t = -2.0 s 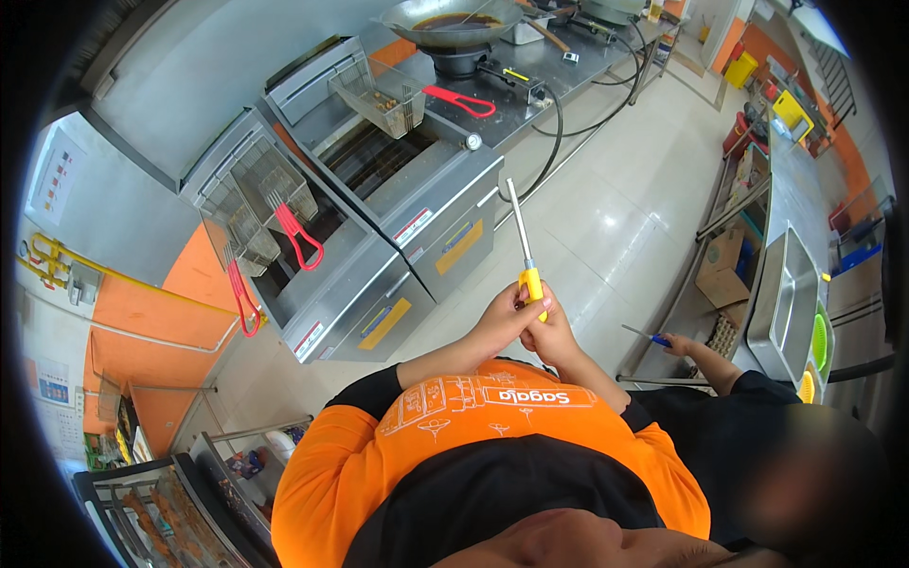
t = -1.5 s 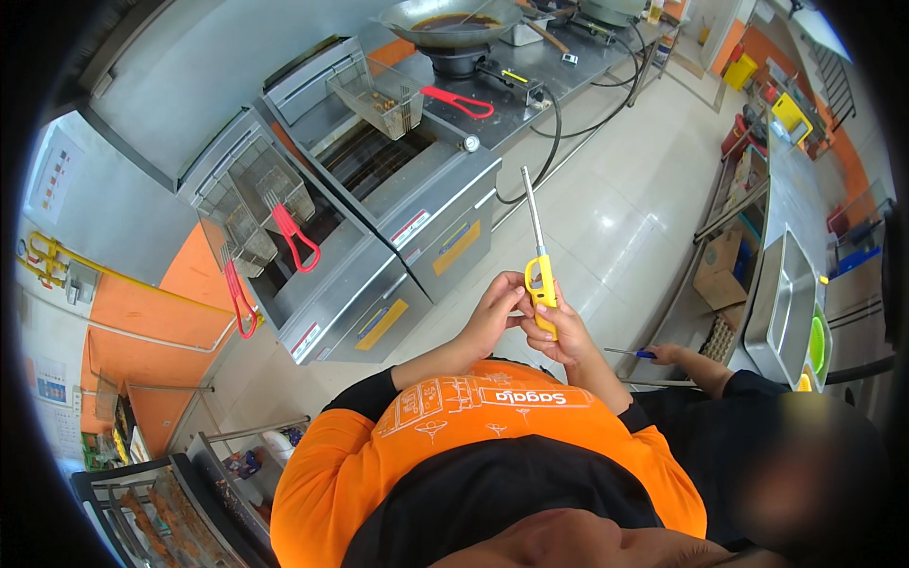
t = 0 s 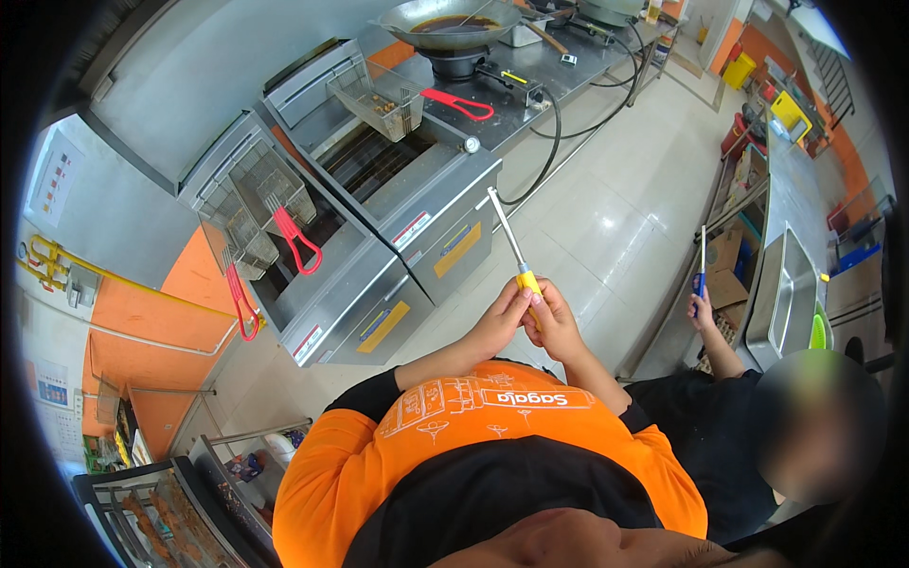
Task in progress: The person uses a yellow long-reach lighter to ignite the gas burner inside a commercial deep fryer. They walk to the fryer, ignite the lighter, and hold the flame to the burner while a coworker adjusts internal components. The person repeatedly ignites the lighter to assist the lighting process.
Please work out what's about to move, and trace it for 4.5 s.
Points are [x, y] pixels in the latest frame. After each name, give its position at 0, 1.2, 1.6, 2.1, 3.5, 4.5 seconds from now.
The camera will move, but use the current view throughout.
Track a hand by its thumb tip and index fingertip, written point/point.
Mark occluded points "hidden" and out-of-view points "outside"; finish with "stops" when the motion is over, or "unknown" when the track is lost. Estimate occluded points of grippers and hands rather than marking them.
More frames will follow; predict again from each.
yellow long-reach lighter: [525, 275] [519, 287] [516, 281] [495, 282] stops
left hand: [526, 290]/[539, 283] [522, 294]/[537, 284] [519, 290]/[532, 278] [502, 297]/[519, 283] [484, 273]/[505, 276] [496, 275]/[511, 276]
right hand: [532, 294]/[519, 288] [529, 299]/[525, 293] [525, 291]/[510, 300] [515, 311]/[519, 295] [510, 319]/[518, 283] [517, 320]/[514, 286]

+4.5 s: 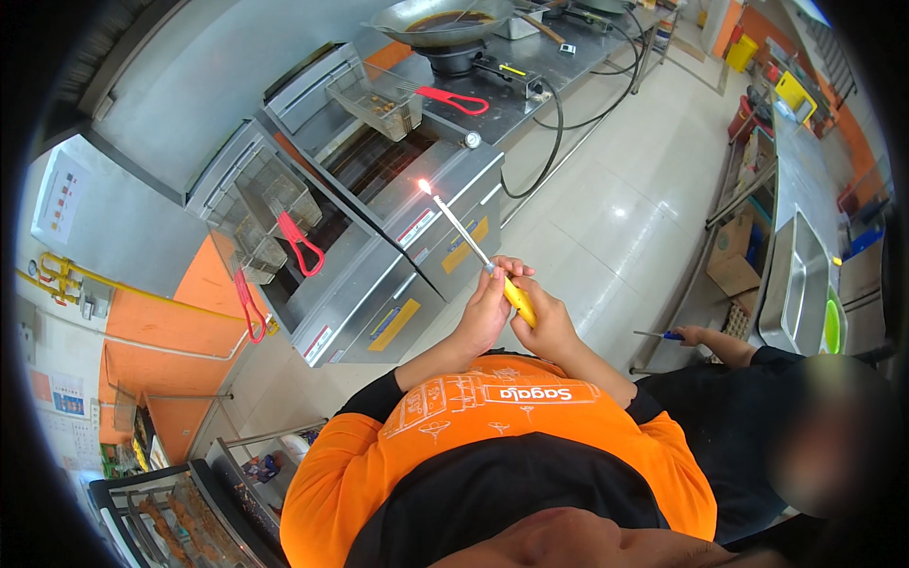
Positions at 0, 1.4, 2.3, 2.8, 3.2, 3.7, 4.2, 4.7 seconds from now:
yellow long-reach lighter: [498, 275] [538, 295] [567, 288] [546, 273] [492, 268] [474, 268] [430, 302] [381, 375]
left hand: [496, 269]/[513, 269] [414, 309]/[415, 309] [392, 304]/[402, 301] [460, 281]/[468, 279] [499, 274]/[510, 267] [479, 272]/[490, 268] [437, 312]/[450, 300] [398, 395]/[401, 380]
right hand: [521, 313]/[516, 279] [538, 324]/[550, 296] [571, 317]/[580, 298] [556, 296]/[570, 272] [515, 293]/[521, 272] [498, 289]/[506, 276] [466, 324]/[477, 311] [411, 401]/[419, 386]

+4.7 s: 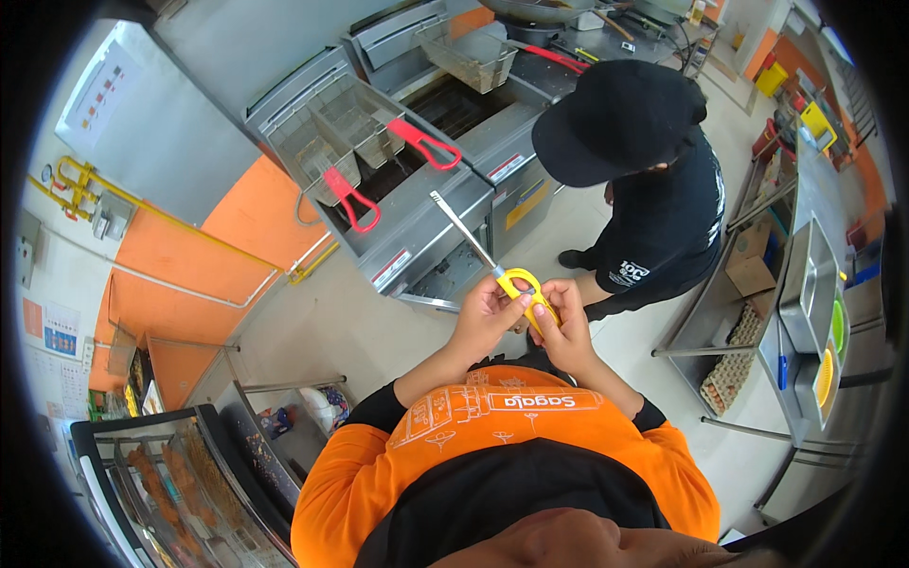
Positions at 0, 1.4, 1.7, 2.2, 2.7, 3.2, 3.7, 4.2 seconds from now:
yellow long-reach lighter: [504, 278] [466, 334] [475, 347] [479, 345] [471, 328] [386, 328] [398, 454] outside
left hand: [523, 298]/[525, 284] [454, 360]/[456, 345] [464, 373]/[459, 361] [468, 376]/[459, 358] [473, 375]/[464, 358] [400, 381]/[379, 353] [439, 479]/[413, 475] outside
right hand: [535, 306]/[541, 292] [464, 368]/[460, 350] [469, 372]/[465, 363] [469, 370]/[466, 361] [459, 357]/[452, 342] [397, 337]/[379, 330] [419, 464]/[402, 459] outside

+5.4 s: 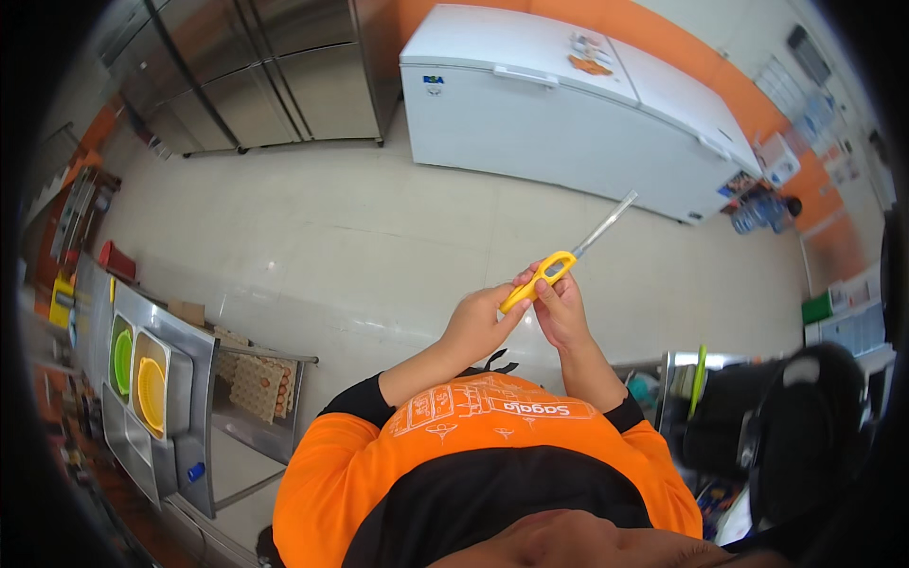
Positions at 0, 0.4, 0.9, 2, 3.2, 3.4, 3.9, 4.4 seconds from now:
yellow long-reach lighter: [567, 260] [598, 169] [705, 262] [836, 331] [811, 489] [798, 510] [803, 522] [794, 530]
left hand: [526, 303]/[522, 290] [582, 205]/[587, 210] [697, 246]/[687, 258] [827, 317]/[822, 326] [807, 429]/[805, 429] [795, 437]/[792, 437] [792, 412]/[790, 409] [798, 502]/[795, 503]
right hand: [538, 280]/[535, 266] [594, 184]/[594, 169] [695, 264]/[696, 265] [835, 331]/[832, 328] [813, 484]/[809, 486] [800, 507]/[797, 507] [805, 517]/[802, 519] [796, 524]/[793, 529]

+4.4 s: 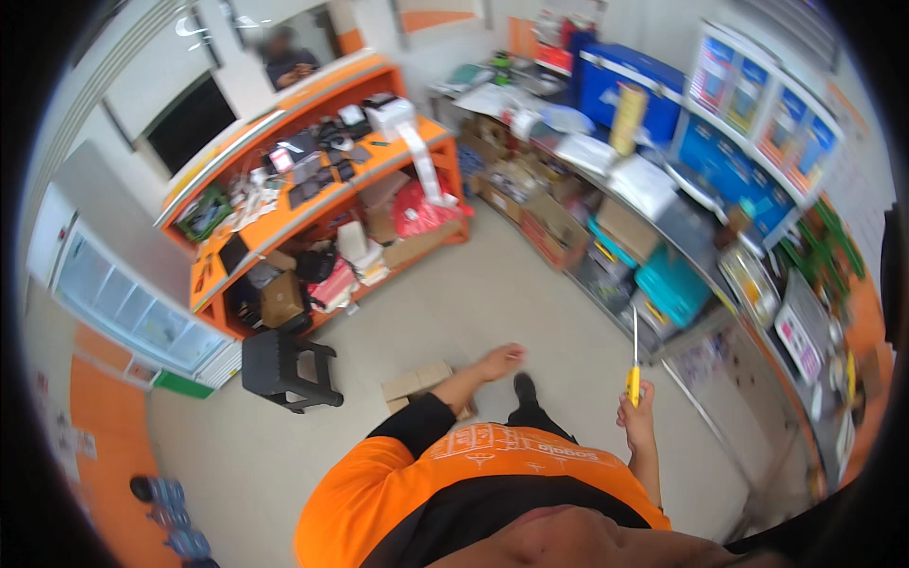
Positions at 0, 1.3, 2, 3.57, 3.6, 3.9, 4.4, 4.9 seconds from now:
yellow long-reach lighter: [635, 373] [414, 176] [397, 159] [366, 157] [365, 157] [327, 186] [303, 235] [362, 342]
red food box in clear plastic bag with receipt: [530, 125] [530, 125] [530, 125] [531, 122] [532, 126] [519, 111] [410, 58] [341, 83]
left hand: [523, 360]/[524, 354] [420, 183]/[419, 186] [405, 165]/[407, 167] [378, 156]/[379, 162] [375, 155]/[376, 162] [338, 180]/[336, 191] [312, 225]/[312, 231] [346, 338]/[353, 337]
right hand: [621, 398]/[634, 387] [425, 179]/[427, 180] [412, 157]/[413, 165] [532, 128]/[545, 127] [539, 131]/[550, 130] [529, 107]/[537, 114] [412, 42]/[417, 47] [338, 77]/[339, 80]

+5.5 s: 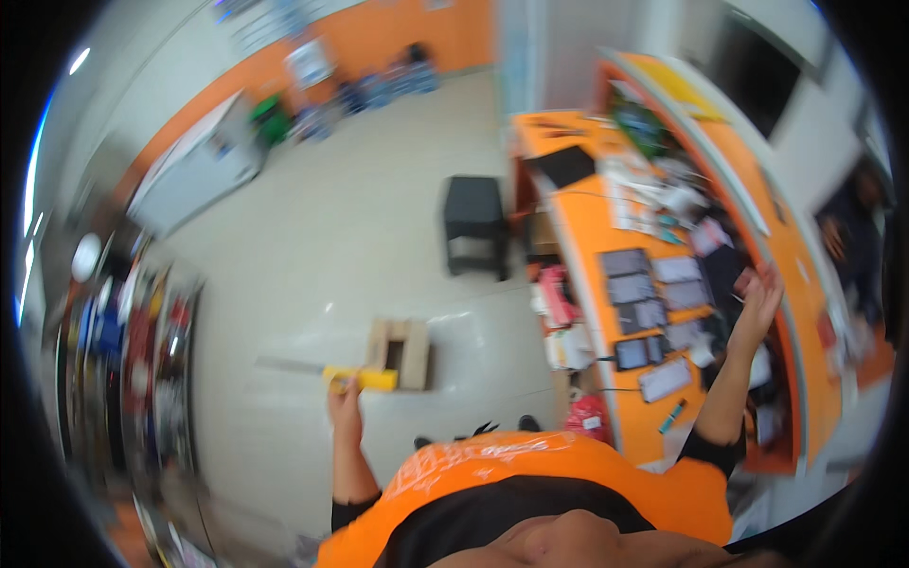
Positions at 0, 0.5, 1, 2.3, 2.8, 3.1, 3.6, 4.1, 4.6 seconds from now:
yellow long-reach lighter: [334, 373] [268, 366] [197, 322] [163, 220] [155, 202] [149, 153] [152, 138] [155, 168] [149, 174]
left hand: [351, 379]/[353, 371] [278, 382]/[278, 366] [186, 347]/[196, 342] [155, 236]/[159, 233] [151, 205]/[157, 200] [160, 187]/[166, 184] [155, 206]/[159, 204] [151, 216]/[155, 214] [148, 206]/[151, 204]
right hand: [757, 276]/[769, 262] [290, 387]/[286, 379] [199, 323]/[196, 321] [167, 214]/[169, 215] [156, 202]/[157, 205] [150, 160]/[151, 155] [154, 136]/[152, 133] [156, 172]/[156, 171] [150, 177]/[150, 177]

